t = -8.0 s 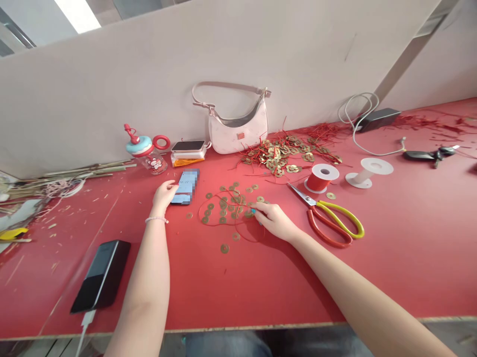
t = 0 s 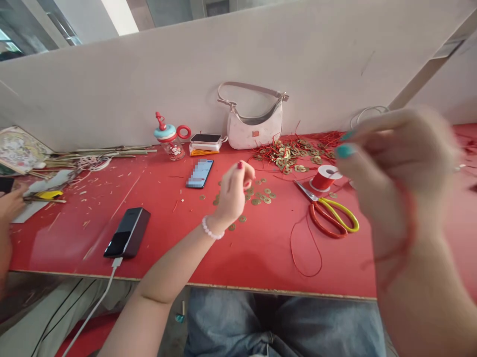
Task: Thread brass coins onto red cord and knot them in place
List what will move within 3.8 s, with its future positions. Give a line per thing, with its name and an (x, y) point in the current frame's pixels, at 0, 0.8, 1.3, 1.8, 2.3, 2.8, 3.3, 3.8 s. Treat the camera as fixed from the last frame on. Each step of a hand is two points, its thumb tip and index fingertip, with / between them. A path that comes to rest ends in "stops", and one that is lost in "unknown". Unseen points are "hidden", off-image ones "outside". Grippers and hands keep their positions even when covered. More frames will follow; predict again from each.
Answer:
black phone with white charging cable: (124, 232) (130, 228) (128, 231) (127, 231) (128, 231) (132, 229) (138, 226) (136, 228)
left hand: (241, 160)/(250, 181) (147, 230)/(123, 228) (133, 241)/(122, 252) (134, 241)/(123, 243) (134, 242)/(108, 237) (131, 242)/(115, 229) (131, 241)/(124, 226) (133, 242)/(123, 227)

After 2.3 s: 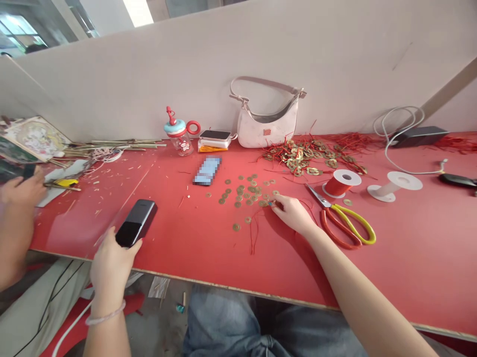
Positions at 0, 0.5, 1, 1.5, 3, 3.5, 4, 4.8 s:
black phone with white charging cable: (135, 223) (139, 222) (144, 219) (143, 221) (141, 221) (141, 221) (140, 220) (137, 221)
left hand: (141, 234)/(117, 227) (138, 234)/(124, 220) (138, 233)/(132, 218) (139, 234)/(131, 219) (143, 234)/(128, 223) (143, 234)/(128, 223) (143, 234)/(127, 222) (144, 231)/(117, 222)

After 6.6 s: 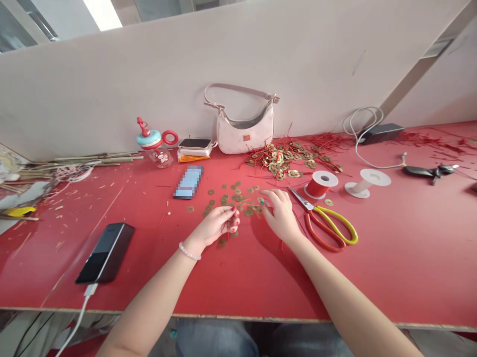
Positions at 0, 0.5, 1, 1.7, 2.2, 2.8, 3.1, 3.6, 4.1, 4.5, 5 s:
red cord: (250, 206) (239, 213) (243, 214) (244, 217) (243, 217) (240, 211) (237, 207) (243, 217) (243, 215) (244, 211) (247, 210)
left hand: (237, 209)/(236, 218) (231, 202)/(234, 209) (240, 210)/(243, 218) (241, 211)/(245, 220) (241, 212)/(246, 220) (233, 205)/(239, 212) (222, 203)/(223, 206) (240, 216)/(240, 228) (239, 214)/(241, 219) (236, 211)/(235, 219) (237, 212)/(239, 214)
right hand: (266, 205)/(259, 195) (242, 224)/(238, 222) (238, 224)/(235, 224) (236, 225)/(233, 225) (236, 226)/(233, 223) (245, 211)/(244, 212) (249, 208)/(247, 211) (245, 216)/(244, 217) (246, 216)/(244, 212) (251, 212)/(248, 207) (261, 205)/(255, 202)

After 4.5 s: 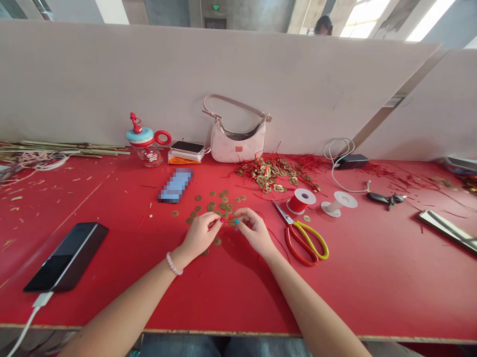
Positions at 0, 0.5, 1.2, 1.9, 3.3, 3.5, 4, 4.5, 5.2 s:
right hand: (236, 221)/(234, 217) (246, 215)/(240, 212) (245, 217)/(242, 218) (236, 226)/(232, 220) (240, 215)/(237, 215) (240, 215)/(238, 213) (237, 217)/(241, 218) (234, 221)/(237, 220) (239, 224)/(232, 216)

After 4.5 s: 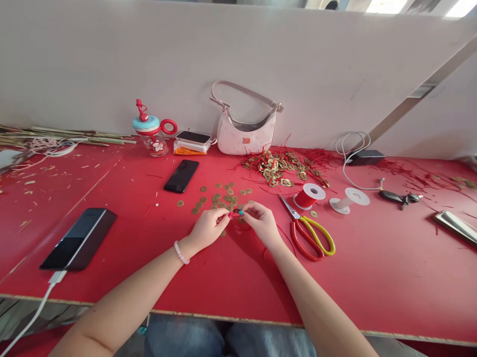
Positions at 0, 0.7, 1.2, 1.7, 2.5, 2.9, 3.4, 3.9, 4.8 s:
left hand: (230, 216)/(230, 221) (230, 212)/(226, 220) (229, 212)/(225, 221) (229, 215)/(232, 214) (236, 221)/(236, 230) (231, 216)/(232, 226) (231, 215)/(231, 225) (232, 217)/(230, 228) (234, 220)/(234, 228)

